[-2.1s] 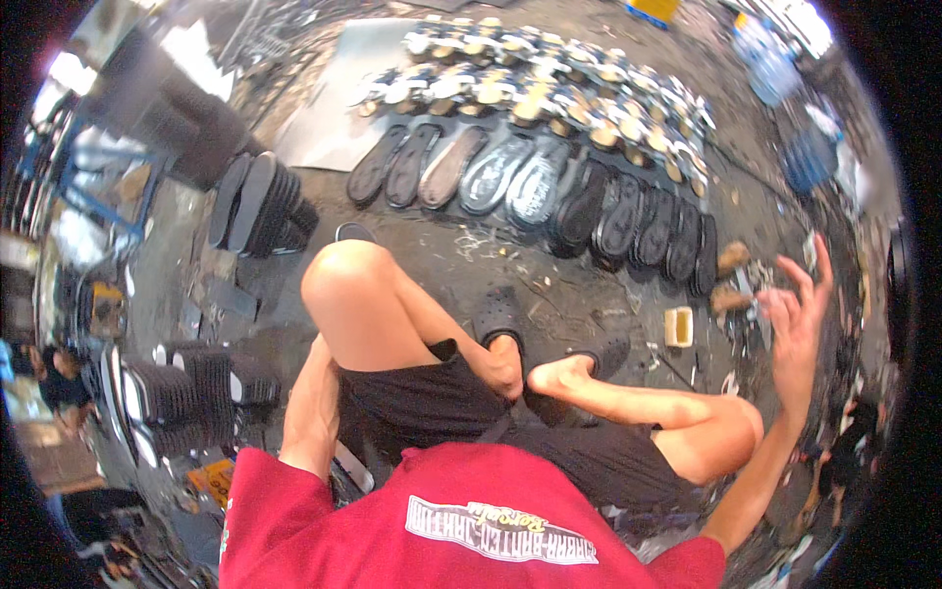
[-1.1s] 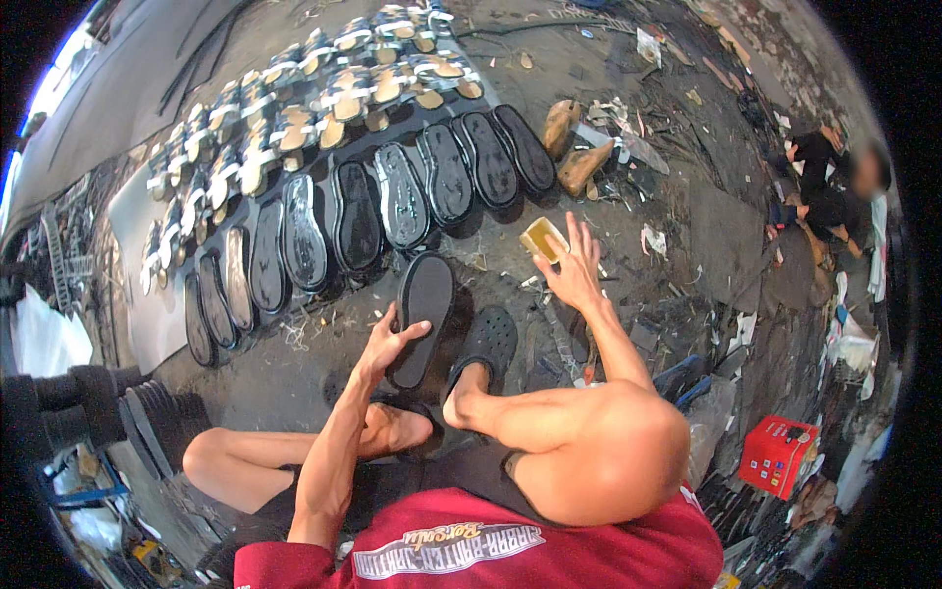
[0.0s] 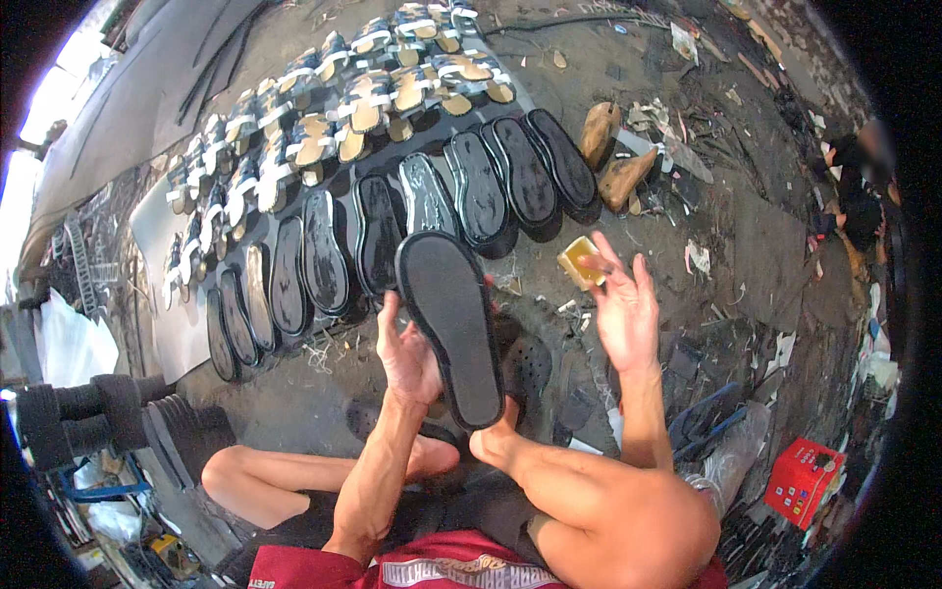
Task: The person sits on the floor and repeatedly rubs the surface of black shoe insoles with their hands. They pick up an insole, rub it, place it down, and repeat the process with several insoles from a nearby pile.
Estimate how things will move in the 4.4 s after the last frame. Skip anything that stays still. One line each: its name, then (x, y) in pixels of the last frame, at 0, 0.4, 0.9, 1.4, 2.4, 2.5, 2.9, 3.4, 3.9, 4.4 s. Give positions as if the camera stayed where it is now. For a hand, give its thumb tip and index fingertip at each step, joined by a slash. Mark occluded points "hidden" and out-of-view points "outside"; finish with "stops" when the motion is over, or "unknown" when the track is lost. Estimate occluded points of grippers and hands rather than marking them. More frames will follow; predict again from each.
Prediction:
stack of black insoles: (424, 361) (407, 369) stops
black insole: (450, 327) (462, 316) (464, 326) (472, 340) (453, 358) (448, 359) (437, 360) (420, 361) (426, 350) (429, 331)
left hand: (397, 292)/(464, 269) (407, 302)/(471, 271) (424, 318)/(473, 287) (432, 307)/(476, 287) (418, 282)/(468, 273) (417, 283)/(470, 276) (408, 280)/(464, 277) (397, 276)/(453, 268) (381, 308)/(451, 307) (389, 309)/(455, 301)
right hand: (642, 257)/(596, 236) (485, 315)/(486, 243) (459, 333)/(482, 241) (459, 324)/(482, 235) (464, 314)/(459, 245) (465, 314)/(457, 248) (462, 326)/(440, 267) (446, 376)/(411, 327) (593, 277)/(587, 264) (596, 269)/(588, 254)

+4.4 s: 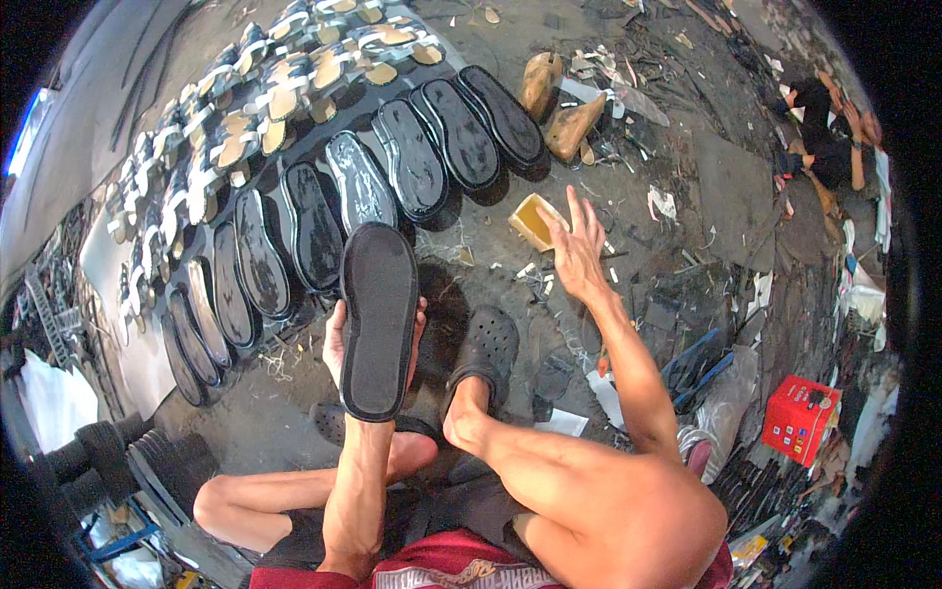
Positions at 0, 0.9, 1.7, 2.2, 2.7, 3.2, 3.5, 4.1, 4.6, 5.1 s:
black insole: (378, 321) (425, 303) (416, 316) (399, 305) (396, 297) (392, 292) (382, 299) stops
left hand: (331, 304)/(401, 284) (376, 293)/(421, 278) (379, 293)/(421, 275) (358, 292)/(395, 264) (358, 281)/(399, 259) (351, 276)/(417, 252) (340, 296)/(399, 264) (342, 291)/(402, 254) (340, 299)/(379, 273) (348, 295)/(380, 273)
right hand: (554, 227)/(544, 213) (460, 322)/(424, 259) (436, 323)/(412, 264) (412, 372)/(385, 313) (398, 416)/(366, 354) (498, 346)/(461, 280) (571, 226)/(563, 212) (605, 228)/(564, 219) (395, 383)/(386, 308) (398, 377)/(381, 304)

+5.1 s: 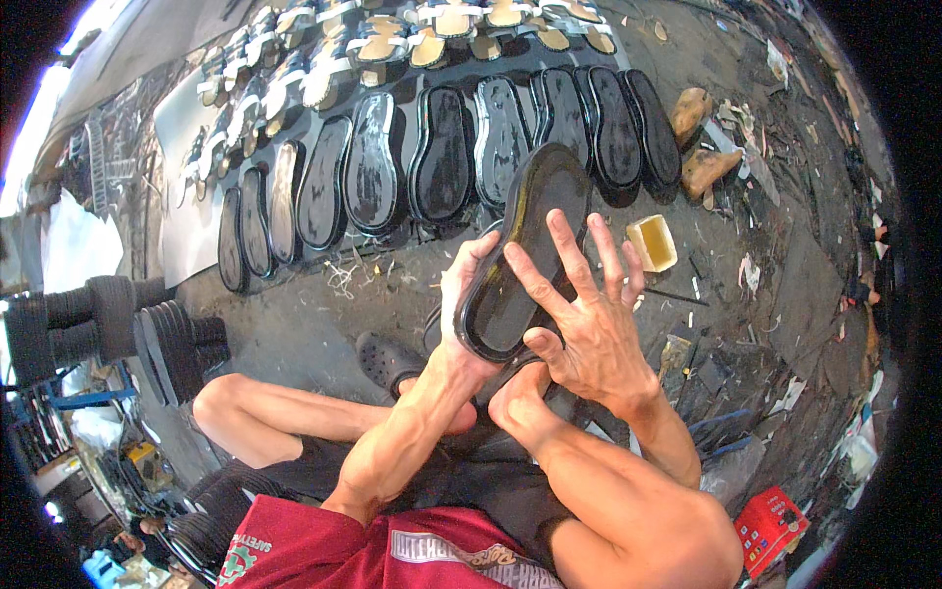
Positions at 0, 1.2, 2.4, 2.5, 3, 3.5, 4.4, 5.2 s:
black insole: (523, 247) (550, 282) (492, 305) (492, 314) (481, 341) (472, 335) (520, 310) (504, 324)
left hand: (484, 235)/(531, 227) (512, 267)/(530, 250) (413, 248)/(462, 186) (415, 239)/(462, 185) (416, 232)/(483, 213) (425, 250)/(494, 262) (483, 248)/(565, 260) (480, 256)/(547, 269)
right hand: (515, 340)/(515, 258) (504, 381)/(460, 333) unknown

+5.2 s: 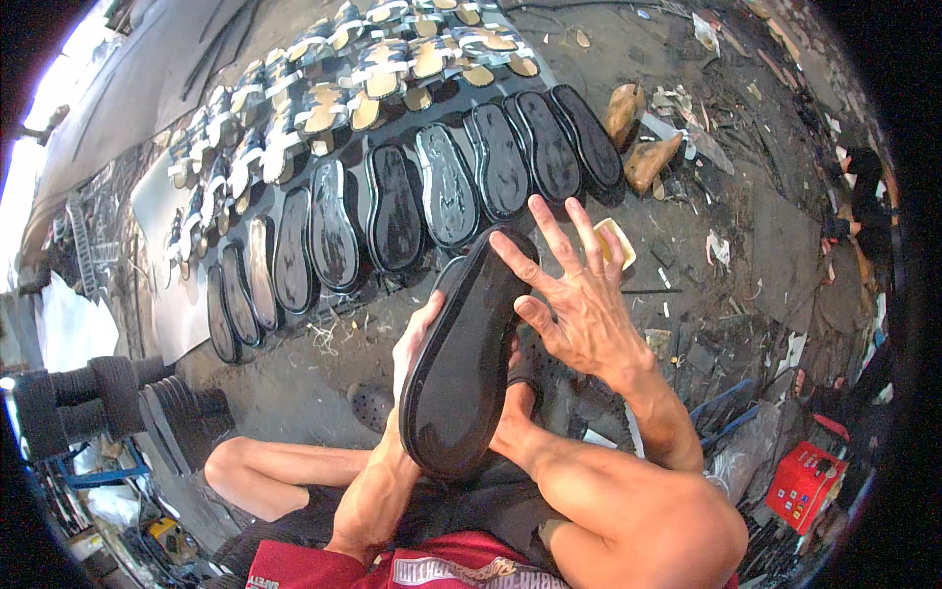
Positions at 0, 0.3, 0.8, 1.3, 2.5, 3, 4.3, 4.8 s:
black insole: (465, 353) (467, 354) (470, 349) (470, 345) (448, 337) (450, 339) (468, 327) (456, 308)
left hand: (431, 297)/(495, 296) (431, 297)/(492, 293) (426, 301)/(479, 285) (430, 297)/(470, 276) (406, 285)/(462, 280) (414, 305)/(484, 293) (407, 301)/(465, 282) (405, 297)/(460, 275)
right hand: (511, 304)/(497, 243) (501, 328)/(481, 270) (481, 365)/(460, 303) (466, 405)/(439, 347) (487, 363)/(463, 319) (627, 256)/(620, 245) (496, 347)/(487, 285) (478, 405)/(446, 368)

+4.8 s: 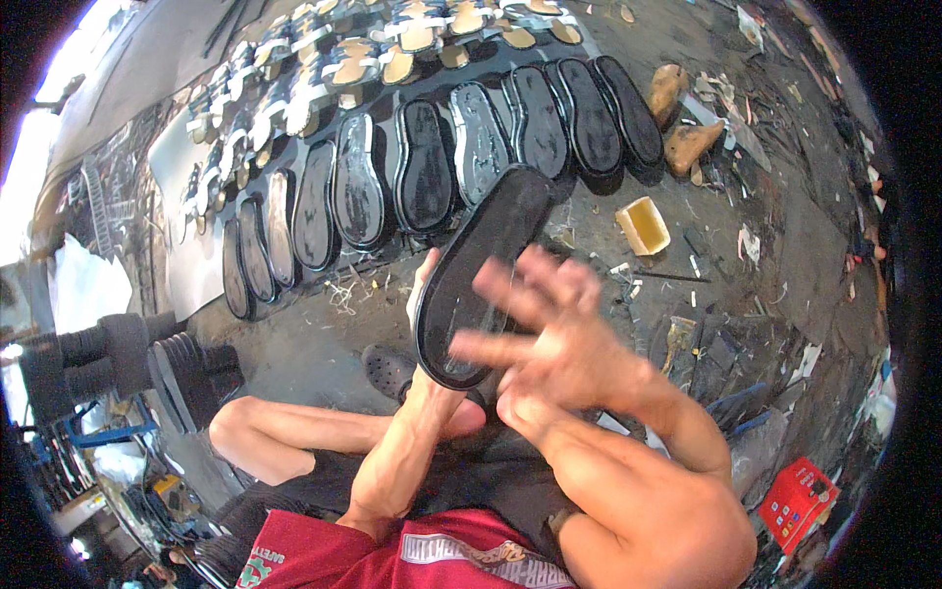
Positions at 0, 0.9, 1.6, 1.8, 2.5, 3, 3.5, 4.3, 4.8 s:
black insole: (480, 274) (307, 205) stops
black insole: hidden (463, 291) (475, 276) (471, 270) (493, 290) (499, 306) (501, 325) (468, 336) (458, 329)
left hand: (428, 258)/(487, 239) (281, 206)/(293, 196) (484, 321)/(436, 273) (482, 319)/(429, 271) (445, 275)/(504, 244) (463, 282)/(500, 253) (456, 262)/(509, 259) (440, 247)/(507, 254) (421, 241)/(485, 230)
right hand: (499, 379)/(468, 337) (653, 260)/(633, 231) (659, 235)/(647, 219) (677, 258)/(659, 248) (517, 294)/(523, 214) (500, 287)/(513, 204) (513, 274)/(503, 205) (507, 313)/(479, 253) (485, 352)/(446, 299)

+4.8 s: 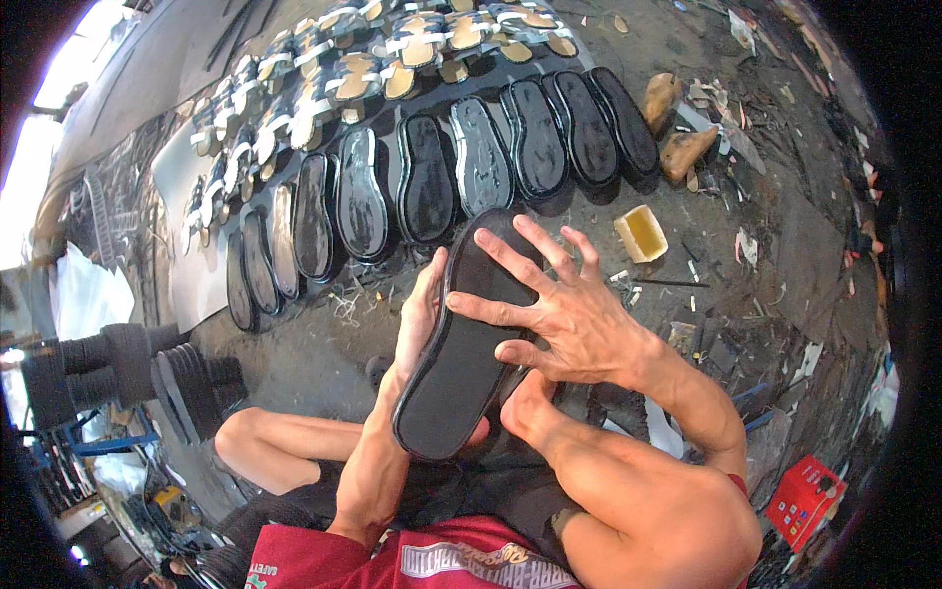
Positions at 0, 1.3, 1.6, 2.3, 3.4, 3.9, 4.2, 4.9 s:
black insole: (467, 336) (440, 279) (477, 271) (504, 268) (523, 284) (495, 291) (461, 308) (483, 341)
left hand: (430, 250)/(492, 239) (399, 271)/(448, 261) (429, 270)/(483, 256) (456, 273)/(495, 250) (461, 282)/(490, 260) (393, 281)/(464, 232) (370, 279)/(424, 215) (406, 260)/(458, 228)
right hand: (493, 357)/(455, 306) (682, 248)/(669, 228) (703, 241)/(644, 232) (526, 305)/(516, 237) (493, 389)/(448, 353) (492, 350)/(512, 216) (454, 360)/(453, 253) (462, 316)/(443, 240)

